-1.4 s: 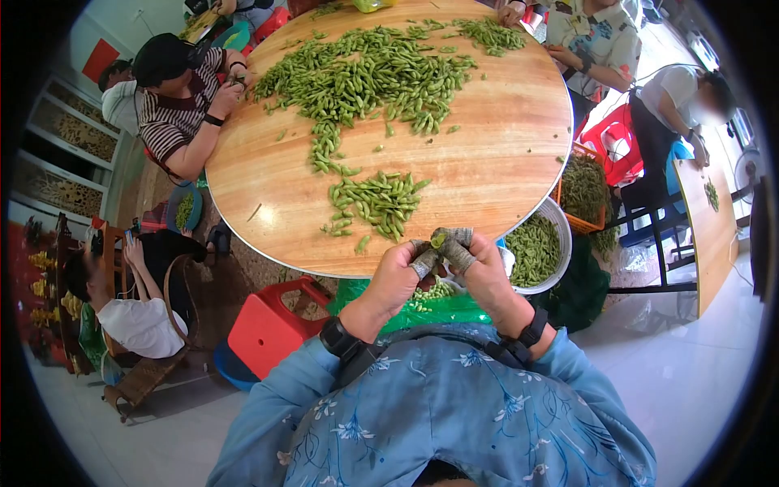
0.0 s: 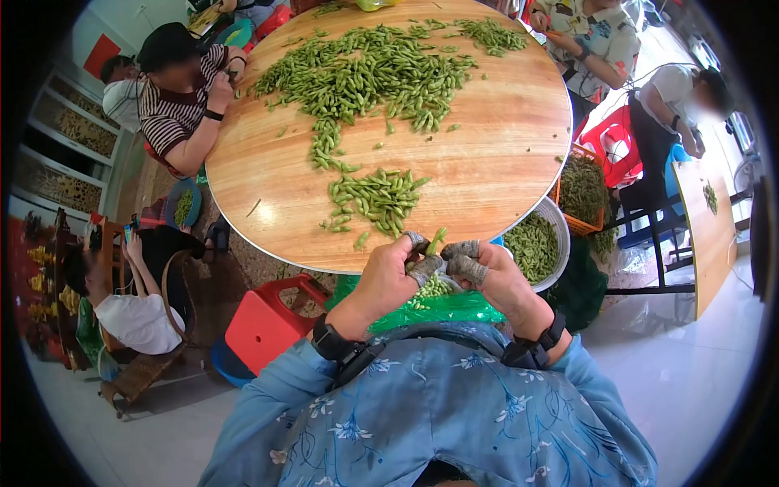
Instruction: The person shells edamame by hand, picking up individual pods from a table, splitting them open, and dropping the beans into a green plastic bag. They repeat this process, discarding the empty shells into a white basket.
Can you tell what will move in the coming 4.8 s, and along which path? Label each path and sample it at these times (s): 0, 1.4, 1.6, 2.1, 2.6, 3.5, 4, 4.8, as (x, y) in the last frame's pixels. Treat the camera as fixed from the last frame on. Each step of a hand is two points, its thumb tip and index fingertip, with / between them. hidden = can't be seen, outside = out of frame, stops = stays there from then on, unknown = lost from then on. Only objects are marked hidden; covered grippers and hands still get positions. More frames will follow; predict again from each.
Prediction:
green edamame pod: (436, 242) (441, 249) (445, 249) (445, 252) (447, 251) (434, 261) (428, 275) hidden
left hand: (433, 267)/(428, 250) (418, 272)/(427, 255) (423, 273)/(431, 255) (424, 276)/(433, 258) (421, 279)/(430, 262) (430, 272)/(430, 276) (424, 284)/(435, 274) (370, 241)/(362, 233)
right hand: (459, 258)/(450, 254) (447, 262)/(446, 261) (450, 262)/(444, 263) (454, 266)/(447, 265) (452, 262)/(449, 265) (441, 274)/(442, 276) (437, 283)/(437, 278) (509, 260)/(509, 257)

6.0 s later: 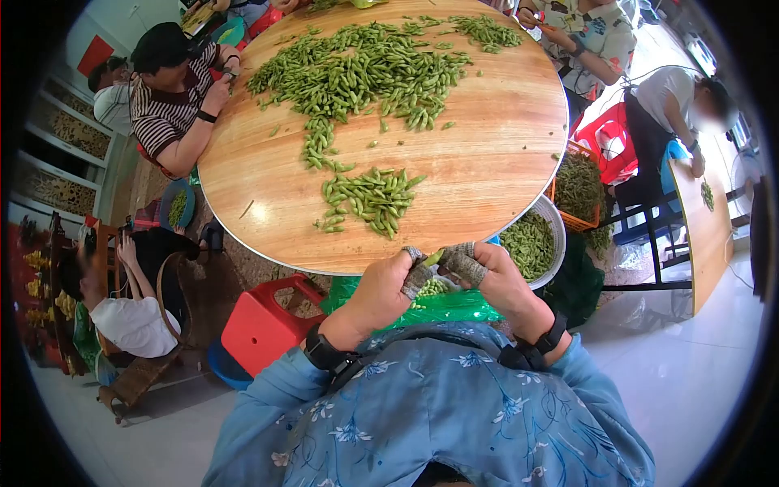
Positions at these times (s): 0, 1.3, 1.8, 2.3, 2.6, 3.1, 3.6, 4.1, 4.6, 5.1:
left hand: (427, 276)/(423, 266) (427, 272)/(419, 264) (419, 279)/(420, 265) (415, 280)/(419, 263) (411, 287)/(419, 267) (422, 286)/(421, 272) (422, 276)/(424, 282) (425, 280)/(422, 264) (425, 279)/(421, 265) (422, 272)/(420, 265)

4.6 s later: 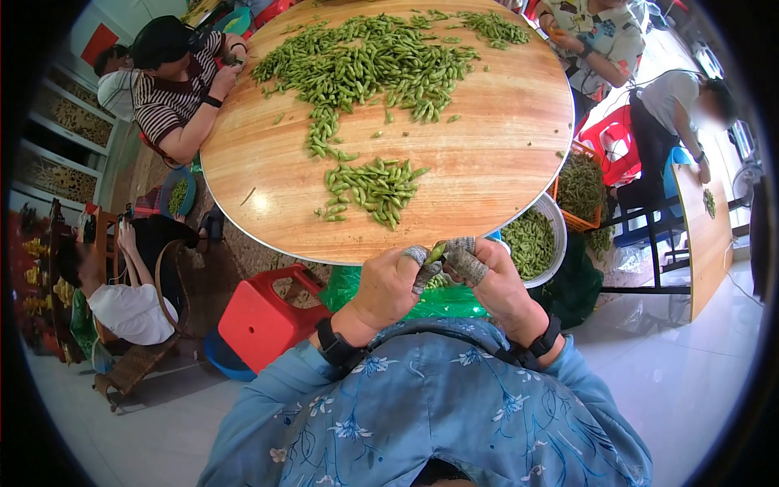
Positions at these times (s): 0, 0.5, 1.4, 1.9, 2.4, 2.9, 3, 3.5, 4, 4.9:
green edamame pod: (436, 253) (432, 251) (432, 267) stops
left hand: (428, 269)/(424, 255) (425, 262)/(423, 255) (433, 277)/(435, 275) (423, 266)/(428, 268) (424, 269)/(427, 271) (424, 260)/(429, 260) (426, 259)/(429, 259) (429, 268)/(431, 260) (426, 260)/(428, 255) (418, 272)/(424, 261)
right hand: (454, 260)/(441, 255) (442, 256)/(433, 253) (441, 270)/(439, 273) (438, 267)/(437, 267) (445, 259)/(437, 263) (438, 264)/(440, 262) (438, 262)/(440, 261) (444, 256)/(440, 258) (447, 254)/(442, 256) (438, 256)/(435, 257)

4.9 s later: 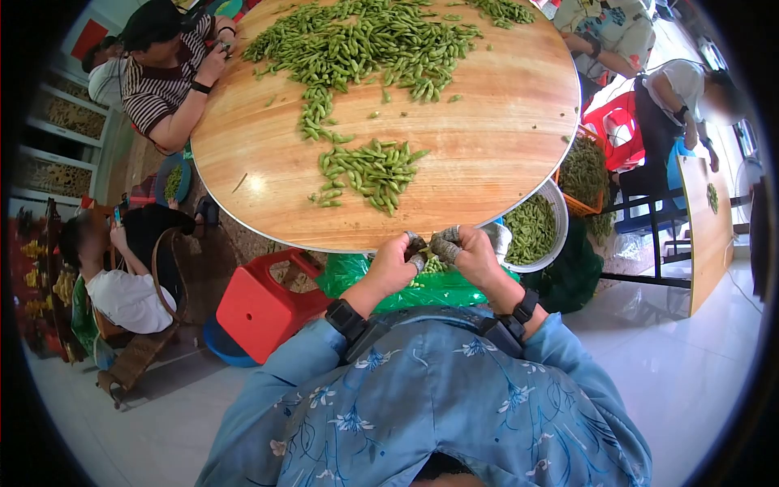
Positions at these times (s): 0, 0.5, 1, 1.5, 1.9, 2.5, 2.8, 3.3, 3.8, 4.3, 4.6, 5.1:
green edamame pod: hidden hidden hidden hidden (428, 216) (426, 223) (422, 227) (424, 233) (422, 238) (429, 250) (425, 249) hidden
left hand: (417, 261)/(424, 249) (388, 206)/(393, 200) (394, 205)/(393, 198) (392, 199)/(392, 192) (418, 232)/(414, 223) (412, 253)/(407, 232) (421, 249)/(406, 236) (417, 256)/(411, 241) (411, 249)/(411, 243) (421, 252)/(422, 252) (423, 256)/(428, 254) (419, 252)/(424, 248)
right hand: (438, 245)/(435, 247) (535, 230)/(538, 227) (496, 225)/(491, 222) (471, 236)/(465, 229) (447, 228)/(434, 222) (436, 240)/(426, 239) (434, 239)/(428, 241) (431, 246)/(427, 244) (432, 254)/(425, 252) (434, 262)/(429, 258) (430, 258)/(426, 254) (434, 256)/(435, 254)

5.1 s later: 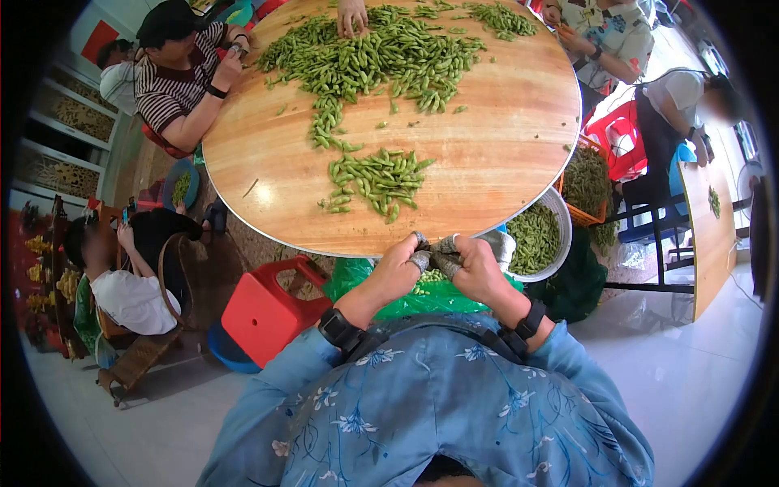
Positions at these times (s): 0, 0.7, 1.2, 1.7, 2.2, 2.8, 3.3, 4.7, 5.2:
green edamame pod: hidden hidden hidden (442, 221) (448, 250) (448, 255) (447, 250) (445, 234) (441, 246)
left hand: (425, 255)/(430, 251) (408, 233)/(410, 224) (386, 193)/(388, 187) (430, 225)/(428, 226) (436, 252)/(435, 251) (435, 257)/(434, 255) (441, 254)/(438, 249) (438, 235)/(439, 236) (434, 251)/(441, 244)
right hand: (440, 258)/(441, 257) (541, 244)/(547, 242) (512, 233)/(512, 235) (461, 225)/(451, 224) (462, 246)/(452, 253) (465, 253)/(454, 256) (464, 244)/(457, 249) (455, 241)/(449, 239) (451, 252)/(448, 251)

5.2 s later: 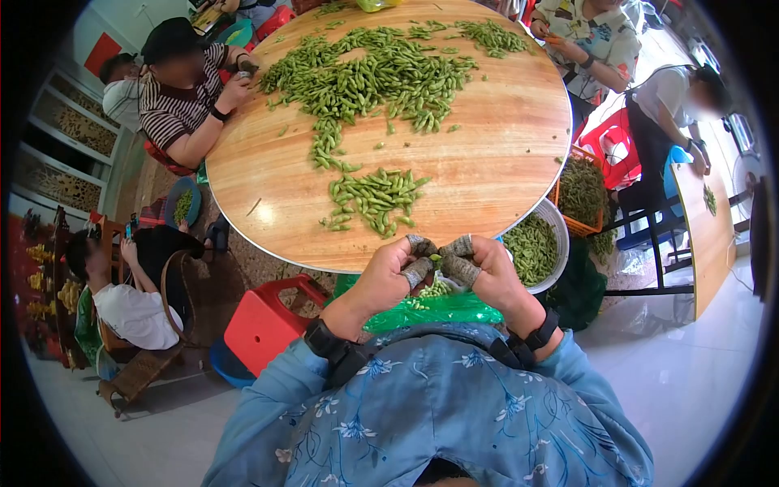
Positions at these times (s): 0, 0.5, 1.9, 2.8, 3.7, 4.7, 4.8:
green edamame pod: (436, 258) (430, 261) (444, 249) stops
right hand: (445, 263)/(443, 262) (440, 267)/(437, 268) (460, 254)/(452, 255) (456, 264)/(445, 256) (446, 258)/(441, 257) (452, 258)/(442, 250) (454, 256)/(442, 247)

